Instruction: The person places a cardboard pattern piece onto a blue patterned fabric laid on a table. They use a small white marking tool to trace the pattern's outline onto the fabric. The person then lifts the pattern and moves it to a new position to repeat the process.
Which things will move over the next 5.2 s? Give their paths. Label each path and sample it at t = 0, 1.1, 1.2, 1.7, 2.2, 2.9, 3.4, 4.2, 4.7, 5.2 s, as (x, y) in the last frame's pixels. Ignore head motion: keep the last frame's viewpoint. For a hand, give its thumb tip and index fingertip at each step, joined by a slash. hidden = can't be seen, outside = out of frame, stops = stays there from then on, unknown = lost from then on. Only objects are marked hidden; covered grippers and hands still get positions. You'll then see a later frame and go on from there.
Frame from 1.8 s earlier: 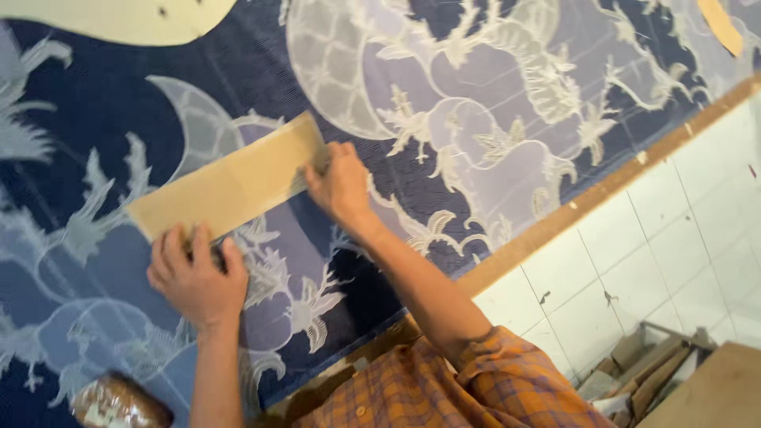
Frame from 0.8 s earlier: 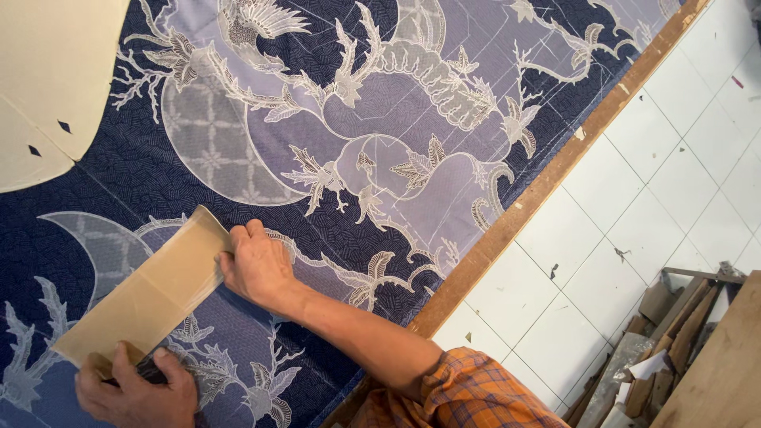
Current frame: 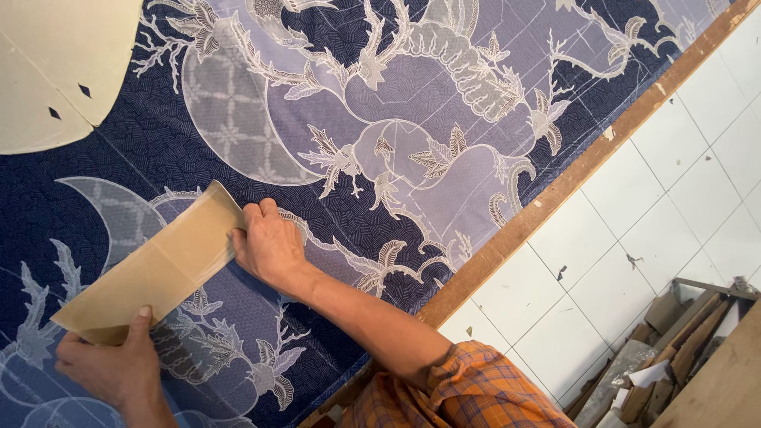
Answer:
short tan cardboard pattern piece: (155, 271) (160, 233) (159, 234) (191, 237) (331, 143) (345, 123) (330, 128) (366, 116) (291, 290) (374, 274)
left hand: (146, 314)/(85, 333) (153, 257)/(126, 256) (155, 254)/(127, 253) (169, 262)/(156, 255) (313, 180)/(297, 171) (314, 168)/(302, 166) (307, 168)/(296, 169) (304, 167)/(288, 163) (247, 328)/(245, 320) (297, 344)/(298, 333)
right hand: (233, 233)/(250, 220) (185, 281)/(162, 254) (192, 272)/(169, 245) (246, 242)/(223, 213) (331, 204)/(329, 169) (357, 169)/(361, 130) (343, 172)/(343, 135) (432, 89)/(438, 95) (376, 280)/(376, 272) (440, 227)/(432, 222)

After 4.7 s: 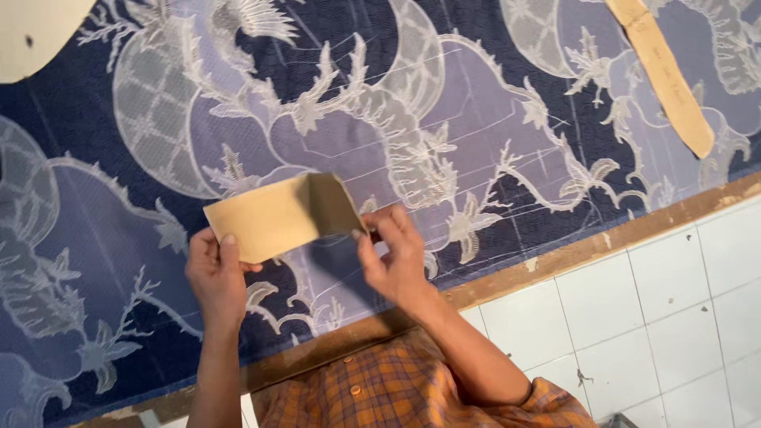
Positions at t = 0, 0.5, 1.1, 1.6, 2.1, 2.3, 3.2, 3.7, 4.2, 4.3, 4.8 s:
short tan cardboard pattern piece: (289, 213) (369, 229) (217, 121) (258, 130) (257, 138) (257, 138) (226, 136) (235, 137) (225, 135) (221, 138) (211, 125)
small white marking chalk: hidden hidden hidden hidden (372, 113) (370, 114) (350, 117) (339, 119) (343, 112) hidden hidden
left hand: (234, 235)/(235, 228) (274, 267)/(278, 259) (88, 157)/(99, 161) (175, 158)/(165, 161) (217, 179)/(186, 162) (243, 187)/(208, 161) (213, 189)/(193, 176) (190, 186)/(143, 166) (159, 171)/(134, 153) (153, 166)/(130, 147) (107, 145)/(93, 144)
right hand: (370, 230)/(373, 223) (445, 207)/(439, 201) (329, 93)/(329, 95) (355, 98)/(361, 100) (356, 108)/(364, 107) (355, 109)/(363, 108) (317, 114)/(327, 108) (326, 113)/(334, 106) (328, 110)/(335, 103) (333, 101)/(338, 96) (324, 86)/(327, 94)

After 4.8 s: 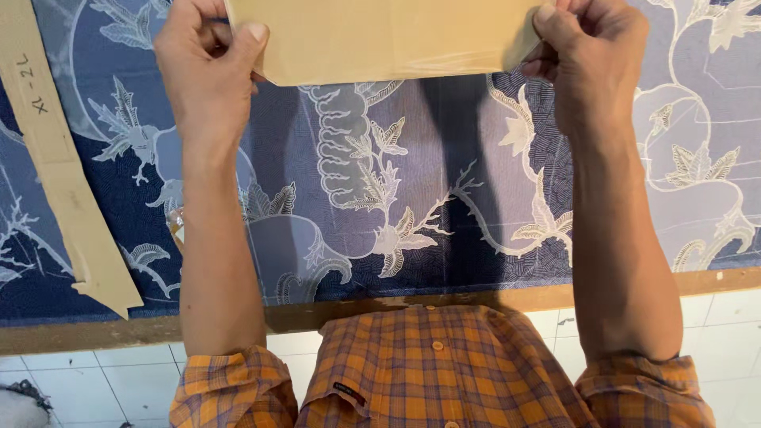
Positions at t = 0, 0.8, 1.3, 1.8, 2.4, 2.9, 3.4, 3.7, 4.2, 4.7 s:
short tan cardboard pattern piece: (390, 31) (404, 41) (378, 61) (380, 56) (382, 62) (399, 64) (435, 72) (504, 16) (367, 82) (348, 86)
small white marking chalk: hidden hidden hidden (559, 44) hidden hidden hidden hidden hidden (477, 82)
left hand: (259, 26)/(244, 21) (271, 52)/(255, 58) (273, 79)/(271, 80) (266, 79)/(265, 84) (278, 81)/(270, 78) (290, 85)/(291, 72) (326, 157)/(321, 144) (313, 175)/(304, 160) (317, 165)/(298, 143) (334, 155)/(307, 130)
right hand: (547, 12)/(546, 24) (558, 21)/(551, 31) (534, 34)/(528, 41) (544, 32)/(534, 38) (533, 40)/(528, 45) (531, 37)/(525, 46) (550, 58)/(548, 57) (610, 40)/(612, 42) (478, 70)/(477, 71) (463, 84)/(464, 79)

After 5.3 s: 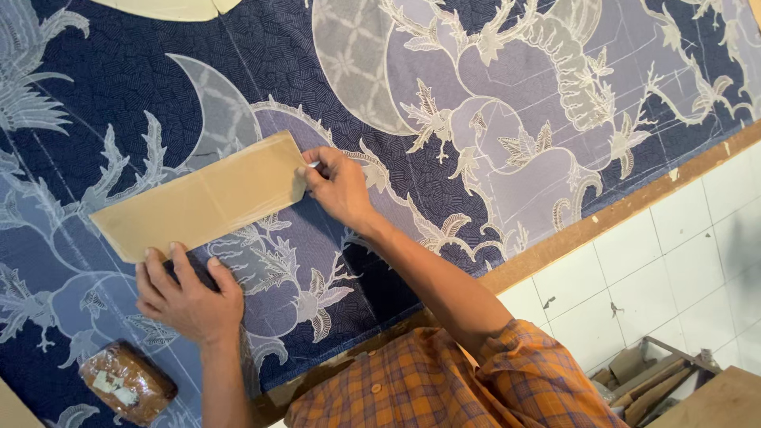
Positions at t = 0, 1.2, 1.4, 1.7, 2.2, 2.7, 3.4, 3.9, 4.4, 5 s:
short tan cardboard pattern piece: (206, 201) (250, 166) (229, 124) (228, 145) (253, 164) (198, 162) (198, 192) (215, 176) (239, 172) (239, 185)
small white marking chalk: (313, 165) hidden hidden hidden hidden hidden (323, 140) hidden hidden hidden
left hand: (212, 261)/(179, 252) (161, 238)/(146, 224) (78, 209)/(76, 196) (102, 211)/(107, 210) (164, 217)/(159, 221) (108, 225)/(99, 223) (98, 269)/(103, 260) (109, 244)/(111, 244) (141, 224)/(139, 229) (251, 247)/(199, 233)
right hand: (302, 170)/(302, 164) (351, 128)/(349, 124) (370, 83)/(373, 83) (353, 96)/(351, 95) (341, 127)/(343, 125) (335, 105)/(332, 101) (312, 141)/(307, 138) (323, 134)/(320, 133) (330, 131)/(334, 131) (324, 144)/(325, 142)

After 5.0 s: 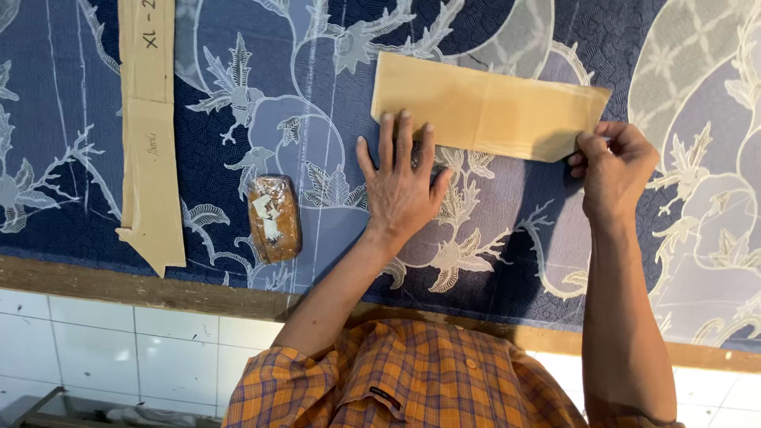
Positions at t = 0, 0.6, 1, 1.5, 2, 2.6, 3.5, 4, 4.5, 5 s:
short tan cardboard pattern piece: (486, 112) (487, 111) (492, 116) (502, 117) (499, 117) (494, 118) (482, 121) (479, 124) (470, 137) (470, 137)
small white marking chalk: hidden hidden hidden hidden hidden (623, 156) (597, 128) (581, 111) (518, 101) (348, 94)
left hand: (450, 172)/(427, 126) (438, 156)/(417, 115) (435, 146)/(425, 114) (436, 148)/(436, 120) (433, 147)/(434, 121) (438, 145)/(439, 118) (477, 152)/(443, 111) (471, 149)/(460, 96) (463, 150)/(449, 97) (447, 172)/(420, 123)
right hand: (586, 135)/(588, 134) (586, 136)/(589, 135) (594, 142)/(596, 141) (630, 138)/(629, 144) (652, 139)/(648, 144) (605, 146)/(608, 150) (600, 145)/(604, 147) (594, 115)/(593, 102) (521, 102)/(525, 93) (352, 85)/(355, 81)

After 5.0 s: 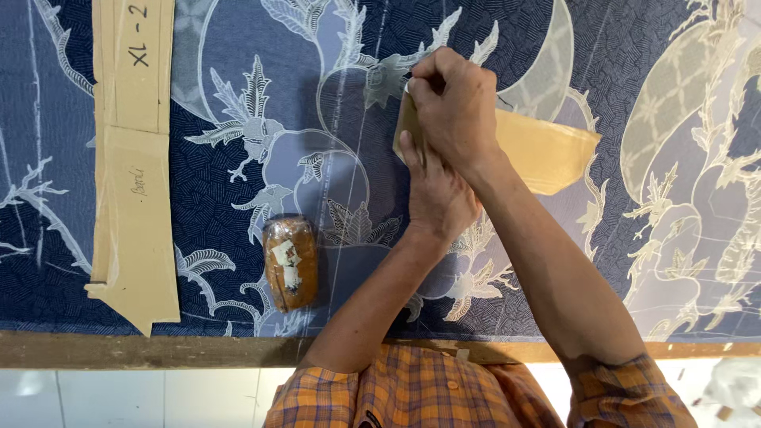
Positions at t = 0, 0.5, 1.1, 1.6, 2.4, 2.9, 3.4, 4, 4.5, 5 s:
small white marking chalk: (408, 87) hidden hidden hidden hidden (614, 133) (434, 79) (587, 120) (667, 132) (647, 123)
left hand: (483, 178)/(464, 125) (471, 171)/(463, 141) (423, 117)/(429, 109) (416, 128)/(437, 117) (454, 115)/(483, 112) (475, 130)/(503, 91) (483, 158)/(462, 95) (509, 159)/(500, 100) (553, 155)/(578, 124) (609, 153)/(635, 130)
right hand: (415, 77)/(420, 74) (391, 130)/(393, 130) (410, 162)/(413, 154) (406, 165)/(404, 151) (503, 179)/(500, 160) (606, 142)/(615, 136) (448, 84)/(448, 69) (592, 134)/(590, 118) (672, 143)/(677, 131) (646, 134)/(655, 128)

